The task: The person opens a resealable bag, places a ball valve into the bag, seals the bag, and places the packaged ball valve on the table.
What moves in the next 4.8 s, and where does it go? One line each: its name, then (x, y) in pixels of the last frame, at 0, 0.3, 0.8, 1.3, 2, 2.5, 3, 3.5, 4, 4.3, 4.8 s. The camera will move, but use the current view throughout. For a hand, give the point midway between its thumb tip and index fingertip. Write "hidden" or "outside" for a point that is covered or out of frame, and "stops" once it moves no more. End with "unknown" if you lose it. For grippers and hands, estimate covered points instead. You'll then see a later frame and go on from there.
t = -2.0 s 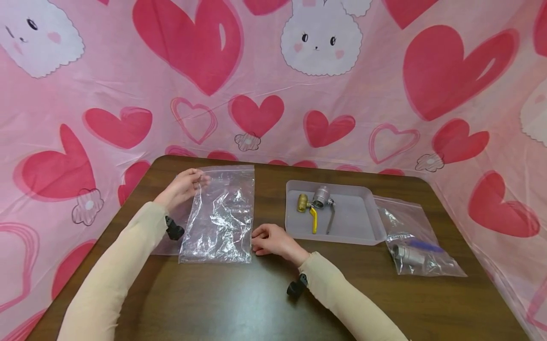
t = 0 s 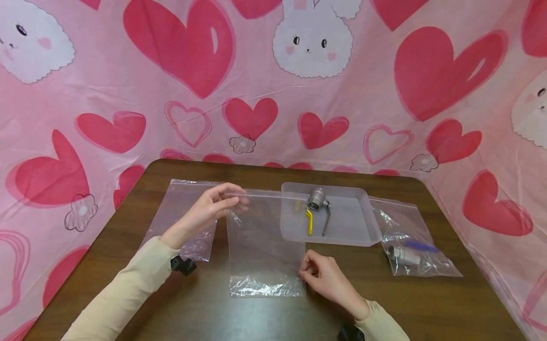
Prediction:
clear resealable plastic bag: (267, 242) (269, 246) (273, 252) (276, 260) (274, 267) (274, 269) stops
left hand: (240, 198) (244, 202) (250, 211) (257, 224) (263, 240) (264, 244) (266, 246) (272, 247) (272, 249) (273, 249) (275, 252)
right hand: (302, 276) (304, 273) (305, 262) (308, 255) (313, 246) (303, 251) (301, 252) (301, 248) (299, 247) (292, 248) (291, 251)

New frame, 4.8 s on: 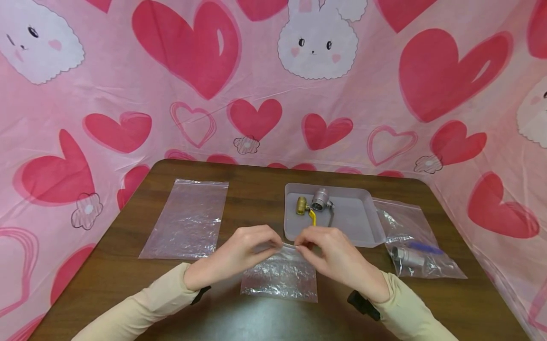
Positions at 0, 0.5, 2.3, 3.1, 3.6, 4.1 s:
right hand: (296, 250) (291, 252) (289, 248) (290, 263) (296, 258) (306, 256)

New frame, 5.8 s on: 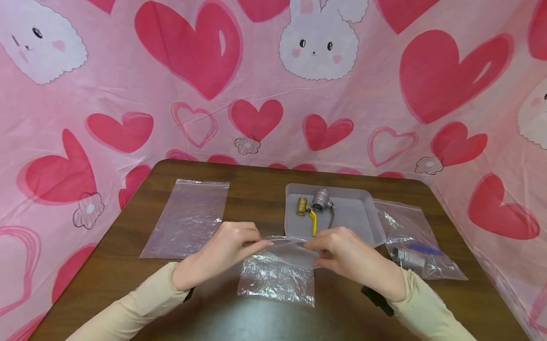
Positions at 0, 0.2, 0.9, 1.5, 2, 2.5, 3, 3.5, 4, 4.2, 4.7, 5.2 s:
clear resealable plastic bag: (279, 269) (279, 270) (280, 272) (279, 272) (281, 271) (284, 270) (287, 265) (290, 256) stops
left hand: (268, 252) (267, 251) (263, 256) (270, 254) (270, 255) (273, 254) (275, 248) (278, 241) stops
right hand: (310, 260) (307, 264) (308, 266) (310, 257) (309, 256) (317, 235) (334, 208) (337, 204) (335, 208) stops

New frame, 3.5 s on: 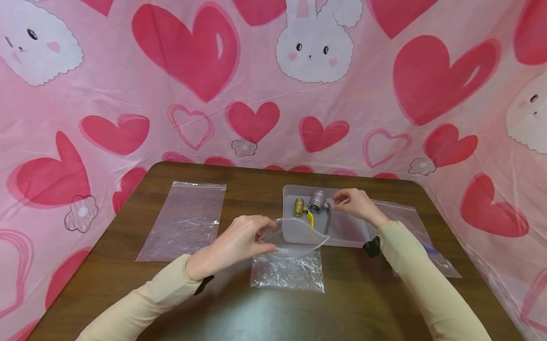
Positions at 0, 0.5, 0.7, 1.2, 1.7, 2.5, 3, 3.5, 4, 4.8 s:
silver ball valve with gray handle: (319, 203) (319, 202) (319, 202) (318, 203) (317, 202) (319, 203) (319, 194) (320, 183) (316, 177) (293, 222)
right hand: (334, 205) (331, 208) (330, 209) (329, 211) (328, 211) (329, 209) (330, 202) (333, 189) (331, 187) (311, 227)

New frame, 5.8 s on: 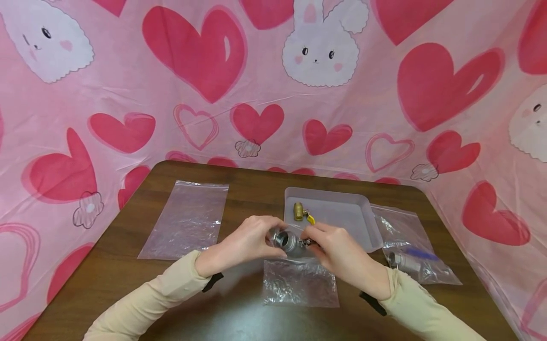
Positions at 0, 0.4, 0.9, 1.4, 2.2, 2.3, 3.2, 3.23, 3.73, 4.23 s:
clear resealable plastic bag: (298, 269) (300, 270) (301, 272) (294, 279) (290, 281) (291, 281) (293, 281) (293, 281) (290, 281) (291, 275)
silver ball valve with gray handle: (291, 242) (288, 244) (284, 246) (281, 260) (279, 272) stops
left hand: (287, 245) (286, 246) (281, 243) (277, 238) (276, 243) (276, 243) (274, 249) (273, 247) (264, 239) (261, 232)
right hand: (306, 247) (303, 248) (299, 249) (291, 258) (290, 253) (293, 251) (326, 261) (326, 260) (329, 250) (333, 238)

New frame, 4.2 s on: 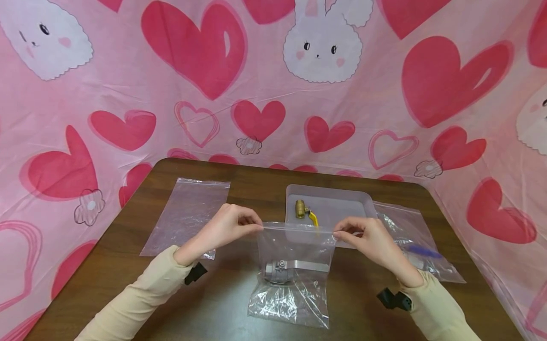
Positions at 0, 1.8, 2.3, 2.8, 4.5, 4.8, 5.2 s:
clear resealable plastic bag: (292, 274) (292, 274) (293, 272) (293, 271) (296, 263) (298, 260) (298, 256)
silver ball valve with gray handle: (281, 272) (281, 271) (282, 271) (282, 272) (284, 278) (285, 284) (285, 284)
left hand: (262, 230) (278, 233) (284, 234) (285, 232) (300, 235) (297, 231) (286, 225)
right hand: (335, 237) (319, 237) (317, 236) (313, 236) (304, 239) (312, 238) (325, 232)

